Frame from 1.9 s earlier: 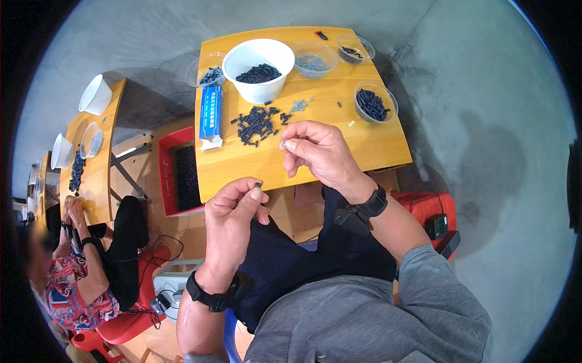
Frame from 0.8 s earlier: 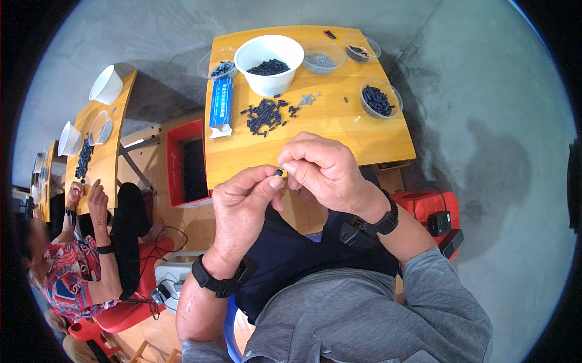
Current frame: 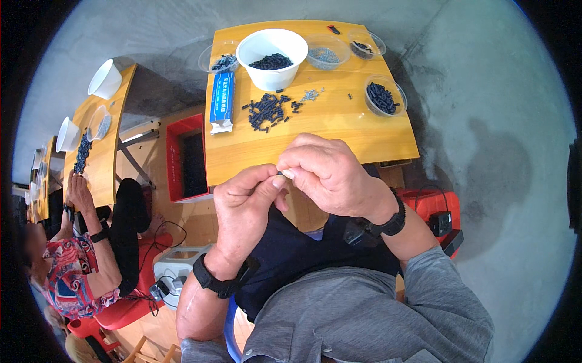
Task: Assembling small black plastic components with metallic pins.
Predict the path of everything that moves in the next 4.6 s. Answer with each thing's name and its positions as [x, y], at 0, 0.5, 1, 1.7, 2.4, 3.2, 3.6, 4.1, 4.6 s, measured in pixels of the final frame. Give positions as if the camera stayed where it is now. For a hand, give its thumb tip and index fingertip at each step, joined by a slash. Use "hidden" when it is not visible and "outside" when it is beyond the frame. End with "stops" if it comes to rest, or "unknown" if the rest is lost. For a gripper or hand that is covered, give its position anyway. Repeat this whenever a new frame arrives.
black plastic tube: [279, 173] [278, 168] [279, 176] [292, 182] [267, 164] stops
small black plastic insert: hidden hidden hidden hidden [295, 123] [269, 156] stops
left hand: [280, 177]/[286, 171] [275, 175]/[281, 169] [279, 181]/[283, 176] [290, 187]/[294, 184] [266, 170]/[269, 163] [267, 171]/[272, 164] stops
right hand: [290, 175]/[289, 171] [289, 170]/[289, 162] [290, 178]/[287, 173] [294, 117]/[293, 115] [300, 123]/[297, 125] [284, 154]/[274, 151] [278, 153]/[271, 152] stops

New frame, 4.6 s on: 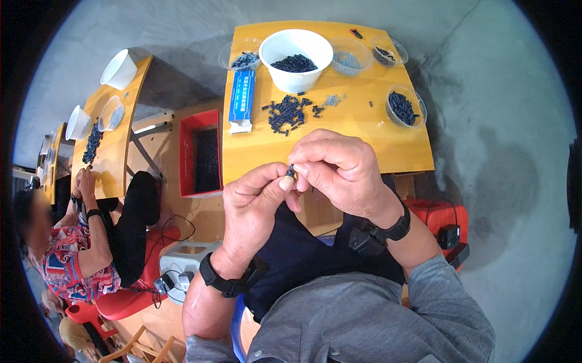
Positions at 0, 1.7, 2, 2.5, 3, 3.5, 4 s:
black plastic tube: [290, 173] [297, 175] [297, 178] [297, 176] [297, 175] [297, 173] [303, 184]
left hand: [289, 177]/[299, 176] [294, 182]/[303, 178] [295, 182]/[303, 179] [294, 181]/[300, 177] [293, 178]/[300, 173] [295, 182]/[300, 175] [300, 189]/[311, 183]
right hand: [304, 164]/[295, 162] [310, 169]/[303, 165] [306, 171]/[299, 170] [300, 170]/[297, 171] [296, 163]/[294, 170] [306, 143]/[302, 194] [302, 161]/[319, 203]

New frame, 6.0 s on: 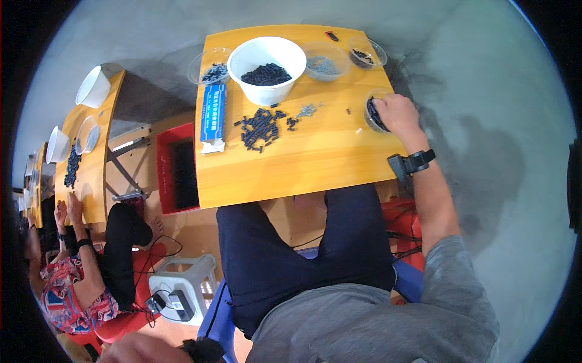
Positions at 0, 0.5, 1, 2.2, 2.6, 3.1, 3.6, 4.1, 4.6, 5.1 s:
black plastic tube: hidden hidden hidden [257, 211] [248, 210] [244, 211] [248, 216] [256, 218] [254, 216] [250, 210]
right hand: [379, 103]/[386, 107] [296, 117]/[295, 118] [287, 116]/[291, 118] [265, 205]/[261, 208] [259, 213]/[255, 216] [310, 129]/[308, 126] [302, 125]/[300, 124] [294, 115]/[292, 112] [288, 115]/[291, 119] [293, 119]/[288, 119]

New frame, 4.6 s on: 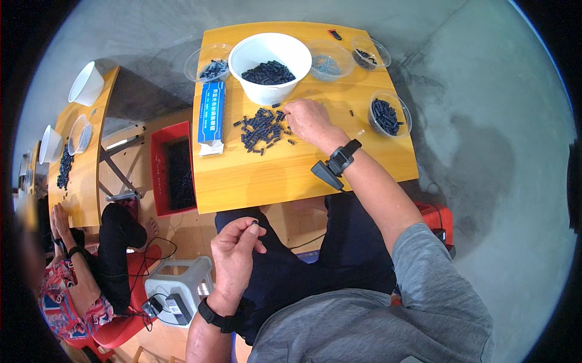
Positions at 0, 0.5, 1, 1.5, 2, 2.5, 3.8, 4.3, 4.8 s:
black plastic tube: [256, 222] [252, 218] [258, 220] [268, 223] [267, 223] [265, 225] [272, 233] [259, 224] [261, 225]
small metal pin: hidden [293, 123] [266, 211] [268, 226] hidden hidden hidden hidden hidden
small black plastic insert: [291, 142] [291, 142] [291, 142] [291, 142] [291, 142] [291, 142] [291, 142] [289, 138] [284, 165]
left hand: [254, 227]/[259, 222] [251, 223]/[255, 216] [256, 227]/[260, 219] [267, 231]/[271, 224] [267, 230]/[272, 224] [268, 229]/[272, 222] [271, 237]/[278, 231] [259, 230]/[263, 223] [260, 231]/[264, 224]
right hand: [290, 115]/[293, 119] [296, 120]/[291, 120] [274, 205]/[269, 210] [278, 222]/[273, 228] [275, 229]/[271, 232] [274, 224]/[269, 227] [286, 233]/[279, 233] [296, 139]/[297, 137] [290, 163]/[289, 164]

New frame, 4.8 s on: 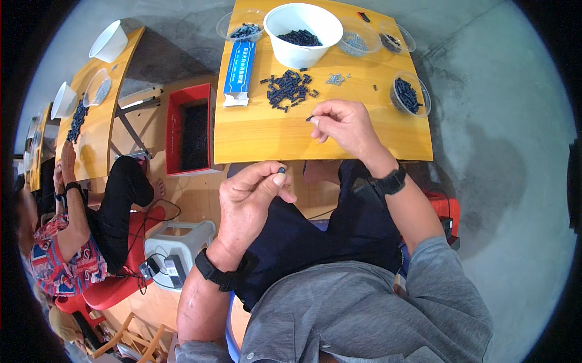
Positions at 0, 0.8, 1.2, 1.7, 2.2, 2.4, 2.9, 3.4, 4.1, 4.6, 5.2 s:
black plastic tube: [282, 171] [282, 170] [285, 173] [290, 182] [283, 171] [286, 173] [291, 182] hidden hidden hidden hidden
small black plastic insert: [309, 119] [283, 166] [285, 170] [284, 169] [284, 168] [287, 170] hidden hidden hidden hidden hidden
left hand: [281, 176]/[285, 170] [282, 175]/[290, 172] [280, 176]/[291, 175] [286, 185]/[296, 180] [282, 178]/[286, 171] [286, 181]/[290, 171] [290, 188]/[298, 179] [285, 189]/[294, 179] [278, 181]/[277, 171] [271, 182]/[271, 174] [273, 181]/[272, 174]
right hand: [315, 119]/[314, 121] [298, 160]/[287, 158] [297, 169]/[291, 165] [299, 179]/[293, 177] [298, 153]/[297, 177] [293, 149]/[293, 191] [289, 164]/[299, 202] [279, 169]/[299, 200] [407, 93]/[415, 101] [358, 91]/[356, 89] [312, 97]/[306, 94]

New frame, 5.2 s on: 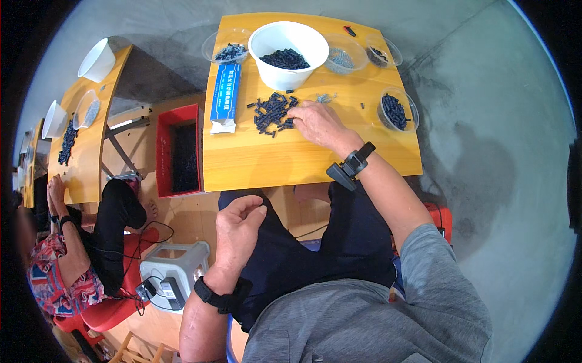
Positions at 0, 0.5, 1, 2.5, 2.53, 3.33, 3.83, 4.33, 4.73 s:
black plastic tube: hidden hidden [289, 126] [261, 196] [261, 195] [266, 206] [265, 206] [264, 202] [267, 197]
small metal pin: hidden hidden hidden hidden hidden hidden hidden [317, 101] [300, 142]
right hand: [300, 119]/[293, 116] [305, 121]/[300, 115] [296, 127]/[293, 123] [271, 194]/[265, 199] [271, 194]/[265, 199] [322, 107]/[318, 104] [316, 106]/[316, 107] [320, 103]/[316, 106] [307, 139]/[301, 143]

